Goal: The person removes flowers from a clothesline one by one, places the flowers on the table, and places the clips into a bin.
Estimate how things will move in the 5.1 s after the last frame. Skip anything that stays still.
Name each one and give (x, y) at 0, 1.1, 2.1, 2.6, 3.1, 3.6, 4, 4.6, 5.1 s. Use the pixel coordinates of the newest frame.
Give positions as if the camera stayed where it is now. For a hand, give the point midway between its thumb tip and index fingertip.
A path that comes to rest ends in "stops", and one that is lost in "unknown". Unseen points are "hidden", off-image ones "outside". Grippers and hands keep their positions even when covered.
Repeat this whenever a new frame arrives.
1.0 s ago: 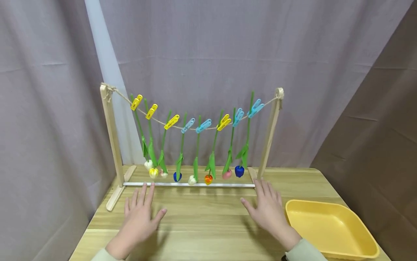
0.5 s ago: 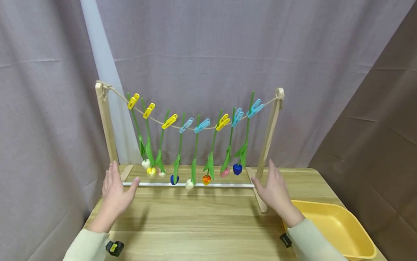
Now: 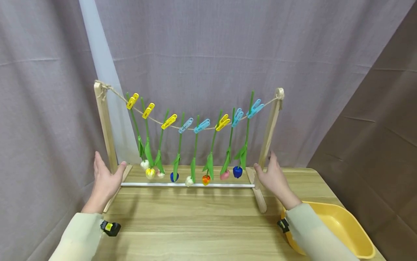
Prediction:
wooden clothesline rack: (184, 184) (184, 185) (184, 181) (184, 181) (185, 177) (185, 177) (185, 174) stops
pink tulip: (227, 159) (228, 157) (228, 155) (227, 157) (228, 152) (227, 149) (226, 148) (227, 142) (227, 142)

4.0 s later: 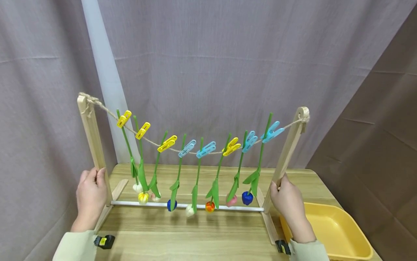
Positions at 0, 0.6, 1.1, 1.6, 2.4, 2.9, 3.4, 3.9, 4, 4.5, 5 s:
blue tulip: (255, 176) (255, 175) (256, 176) (256, 175) (256, 175) (256, 175) (256, 175) (256, 175) (256, 175) (256, 175) (263, 180)
pink tulip: (236, 183) (237, 180) (237, 182) (237, 176) (239, 170) (239, 170) (239, 170) (239, 170) (239, 170) (239, 170) hidden
left hand: (111, 173) (109, 175) (109, 174) (109, 177) (122, 208) (174, 220) (219, 221) (258, 191) (262, 186) (271, 165) (272, 155)
right hand: (282, 181) (282, 183) (282, 182) (283, 184) (287, 189) (300, 161) (291, 131) (282, 124) stops

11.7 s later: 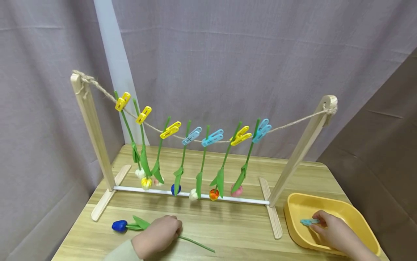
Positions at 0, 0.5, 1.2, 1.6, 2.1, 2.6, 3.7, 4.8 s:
blue tulip: (160, 231) (155, 234) (114, 242) stops
light blue clothespin: (309, 222) (309, 222) (317, 232) stops
left hand: (185, 234) (181, 233) (216, 221) (228, 210) (239, 199) (251, 182) (259, 159) (259, 158)
right hand: (316, 222) (317, 223) (310, 199) (303, 184) (293, 167) (284, 149) (269, 125) (268, 127)

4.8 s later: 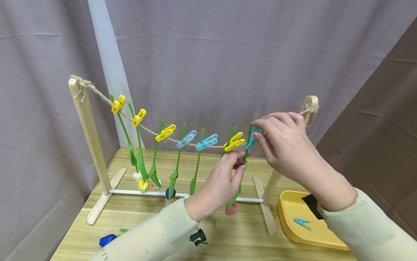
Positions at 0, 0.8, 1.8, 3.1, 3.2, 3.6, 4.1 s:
pink tulip: (240, 178) (239, 184) (223, 193) (172, 221) (170, 222) (161, 231) (159, 236)
light blue clothespin: (253, 139) (255, 140) (261, 161) (273, 190) (276, 193) (289, 201) (307, 213)
left hand: (253, 161) (253, 167) (235, 190) (201, 217) (199, 219) (192, 230) (189, 239)
right hand: (261, 131) (266, 136) (277, 154) (283, 191) (286, 194) (298, 201) (315, 214)

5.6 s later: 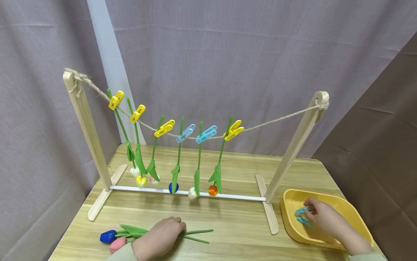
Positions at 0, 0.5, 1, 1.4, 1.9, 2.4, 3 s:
pink tulip: (160, 236) (158, 235) (173, 249) stops
left hand: (189, 233) (189, 233) (195, 230) (204, 223) (216, 204) (226, 188) (234, 167)
right hand: (309, 209) (310, 208) (311, 205) (293, 199) (283, 183) (268, 166) (249, 134)

